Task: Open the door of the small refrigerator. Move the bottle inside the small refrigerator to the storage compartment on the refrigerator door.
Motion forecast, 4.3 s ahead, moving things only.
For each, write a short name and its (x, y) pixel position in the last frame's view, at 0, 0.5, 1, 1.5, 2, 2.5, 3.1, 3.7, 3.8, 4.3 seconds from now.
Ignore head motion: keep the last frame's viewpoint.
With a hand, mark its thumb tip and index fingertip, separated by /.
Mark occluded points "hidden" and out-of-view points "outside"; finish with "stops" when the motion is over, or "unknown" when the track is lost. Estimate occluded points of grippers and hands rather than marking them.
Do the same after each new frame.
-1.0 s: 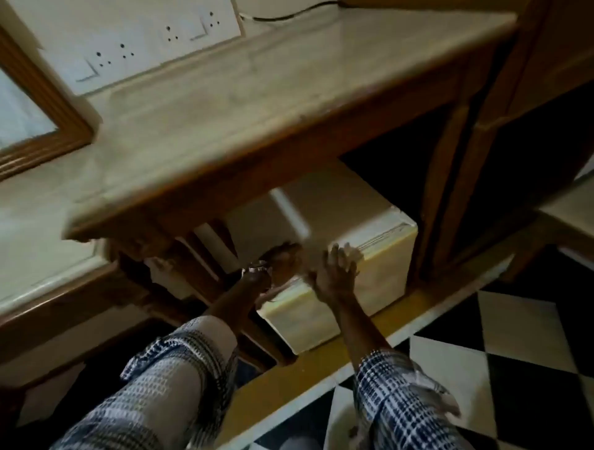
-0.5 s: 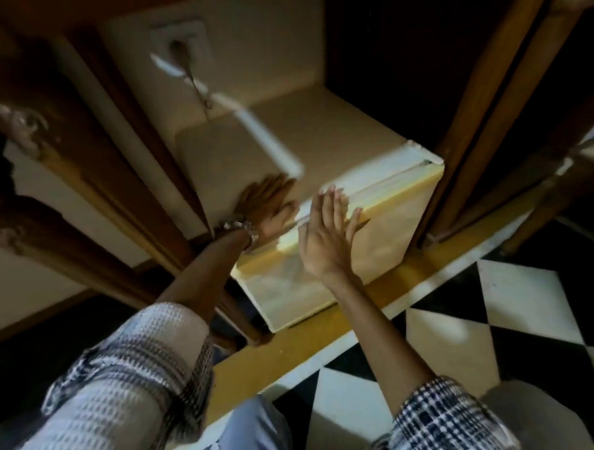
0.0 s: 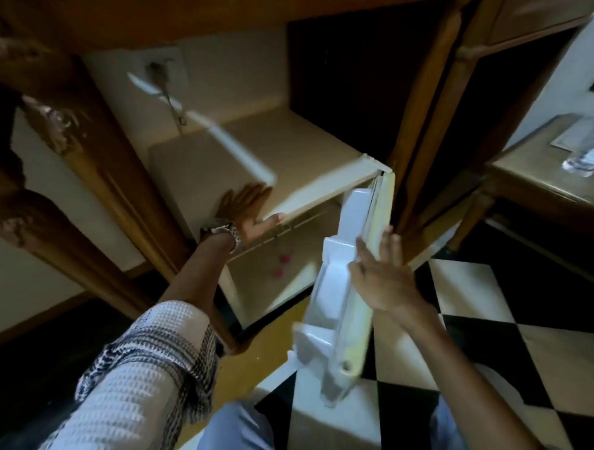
small refrigerator door: (353, 288) (454, 284) (444, 276) stops
small pink-capped water bottle: hidden (417, 331) (422, 324) (420, 324) (381, 272) (372, 259) stops
small pink-capped water bottle: (269, 261) (269, 261) (269, 261) (269, 261) (269, 261) (269, 261) (269, 261) (267, 267) (286, 281) hidden
right hand: (354, 258)/(360, 236) (433, 253)/(459, 238) (421, 335)/(425, 336) (415, 340)/(433, 331) (388, 284)/(383, 263) (387, 272)/(370, 257) (318, 288)/(317, 270) (293, 288)/(294, 282) (308, 288)/(314, 284) unknown

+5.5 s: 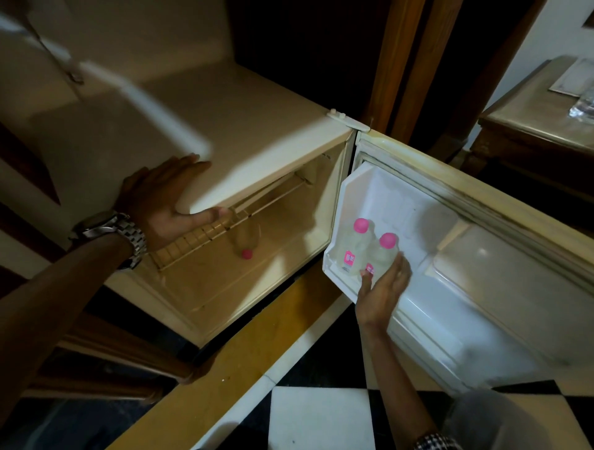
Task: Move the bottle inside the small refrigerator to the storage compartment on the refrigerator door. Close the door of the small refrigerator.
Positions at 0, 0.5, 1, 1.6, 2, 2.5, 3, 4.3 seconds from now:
small refrigerator door: (461, 264) (461, 264) (461, 264) (461, 264) (461, 264) (461, 264) (493, 257) (347, 284)
small pink-capped water bottle: (244, 236) (246, 236) (239, 252) (247, 297) (367, 266) (409, 277) (419, 272) (419, 272)
left hand: (223, 208)/(208, 160) (222, 205)/(208, 157) (223, 207)/(209, 158) (223, 207)/(208, 159) (223, 205)/(207, 159) (221, 205)/(207, 157) (222, 204)/(207, 156) (196, 173)/(205, 154)
right hand: (368, 268)/(403, 255) (235, 241)/(261, 230) (276, 255)/(270, 243) (241, 279)/(266, 270) (358, 276)/(395, 257) (394, 282)/(427, 272) (361, 289)/(376, 277) (310, 172)/(297, 129)

